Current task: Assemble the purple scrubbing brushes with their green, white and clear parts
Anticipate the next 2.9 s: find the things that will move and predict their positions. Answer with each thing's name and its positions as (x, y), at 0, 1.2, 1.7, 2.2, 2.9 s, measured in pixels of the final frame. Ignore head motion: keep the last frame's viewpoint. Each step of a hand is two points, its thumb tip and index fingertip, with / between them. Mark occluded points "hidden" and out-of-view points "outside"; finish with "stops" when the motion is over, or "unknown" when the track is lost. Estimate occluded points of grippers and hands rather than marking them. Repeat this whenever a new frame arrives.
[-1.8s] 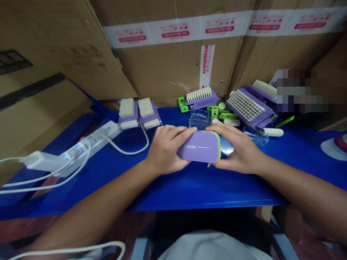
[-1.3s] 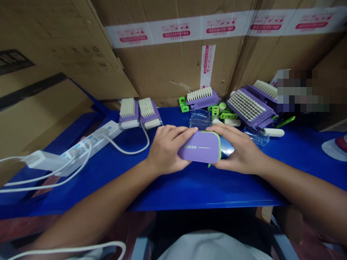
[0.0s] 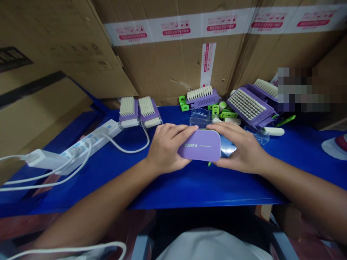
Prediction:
purple scrubbing brush body: (200, 145) (195, 135) (193, 156) (196, 138) (191, 142)
green slotted plate: (209, 164) (209, 164) (210, 163) (211, 163) (214, 138)
left hand: (192, 149)/(196, 128) (193, 161)/(194, 136) unknown
right hand: (210, 157)/(203, 129) (213, 165)/(211, 124) (203, 167)/(199, 137) (210, 163)/(208, 156) (215, 147)/(208, 126)

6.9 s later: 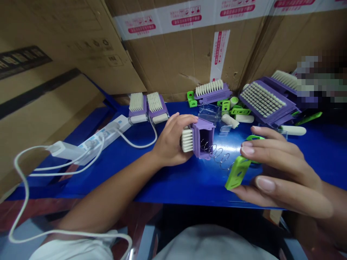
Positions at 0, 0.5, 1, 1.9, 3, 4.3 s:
purple scrubbing brush body: (198, 139) (201, 140) (201, 140) (203, 144) (204, 145) (206, 147)
green slotted plate: hidden (234, 168) (232, 168) (227, 164) (224, 161) (220, 159)
left hand: (195, 146)/(198, 123) (194, 147)/(200, 125) (195, 147)/(200, 125) (195, 148)/(203, 128) (198, 149)/(205, 131) (201, 152)/(208, 132)

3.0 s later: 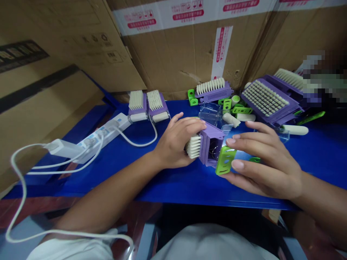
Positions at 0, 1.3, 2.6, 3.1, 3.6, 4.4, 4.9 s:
green slotted plate: (226, 160) (222, 158) (221, 160) (221, 159) (221, 159) (218, 148) (216, 147)
left hand: (199, 148)/(207, 130) (202, 151)/(209, 131) (201, 154)/(212, 134) (202, 153)/(212, 134) (203, 154)/(212, 134) (204, 155)/(206, 126) (202, 153)/(207, 125)
right hand: (224, 165)/(225, 167) (220, 165)/(220, 162) (219, 168)/(218, 161) (219, 168)/(218, 161) (219, 169)/(221, 161) (218, 181)/(214, 162) (220, 180)/(217, 165)

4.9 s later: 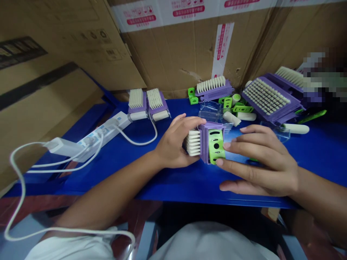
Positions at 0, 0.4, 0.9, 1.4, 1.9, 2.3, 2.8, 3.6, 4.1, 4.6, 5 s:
purple scrubbing brush body: (203, 143) (203, 143) (203, 143) (204, 144) (204, 144) (205, 145) (207, 146) (209, 138) (210, 139) stops
left hand: (202, 152)/(207, 124) (203, 153)/(207, 123) (203, 154)/(207, 124) (204, 153)/(209, 125) (204, 154)/(209, 126) (204, 153)/(209, 127) (205, 159)/(212, 127) (208, 163)/(205, 122) stops
right hand: (220, 178)/(217, 164) (225, 176)/(221, 166) (225, 178)/(221, 171) (222, 180)/(217, 163) (221, 180)/(217, 164) (215, 180)/(212, 160) (221, 178)/(218, 160) (219, 155)/(221, 138) (219, 159)/(223, 144) (219, 159)/(228, 143) (220, 155)/(228, 144)

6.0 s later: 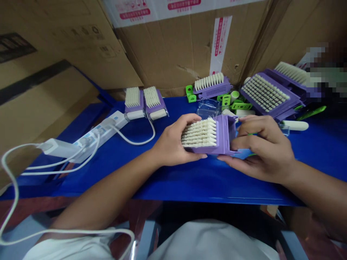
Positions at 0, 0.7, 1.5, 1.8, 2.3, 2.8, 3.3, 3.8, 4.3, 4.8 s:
green slotted plate: hidden hidden hidden hidden hidden (225, 141) (225, 143) (215, 135) stops
left hand: (207, 158)/(201, 120) (206, 156)/(199, 119) (201, 150)/(201, 121) (199, 148)/(204, 124) (201, 149)/(205, 123) (201, 150)/(202, 118) (200, 148)/(203, 118) (196, 146)/(200, 116) stops
right hand: (220, 153)/(230, 150) (217, 156)/(223, 149) (217, 166)/(217, 152) (217, 178)/(218, 156) (222, 171)/(212, 150) (238, 146)/(232, 145) (233, 156)/(224, 146) (238, 122)/(233, 116) (236, 126)/(232, 119) (237, 124)/(234, 119)

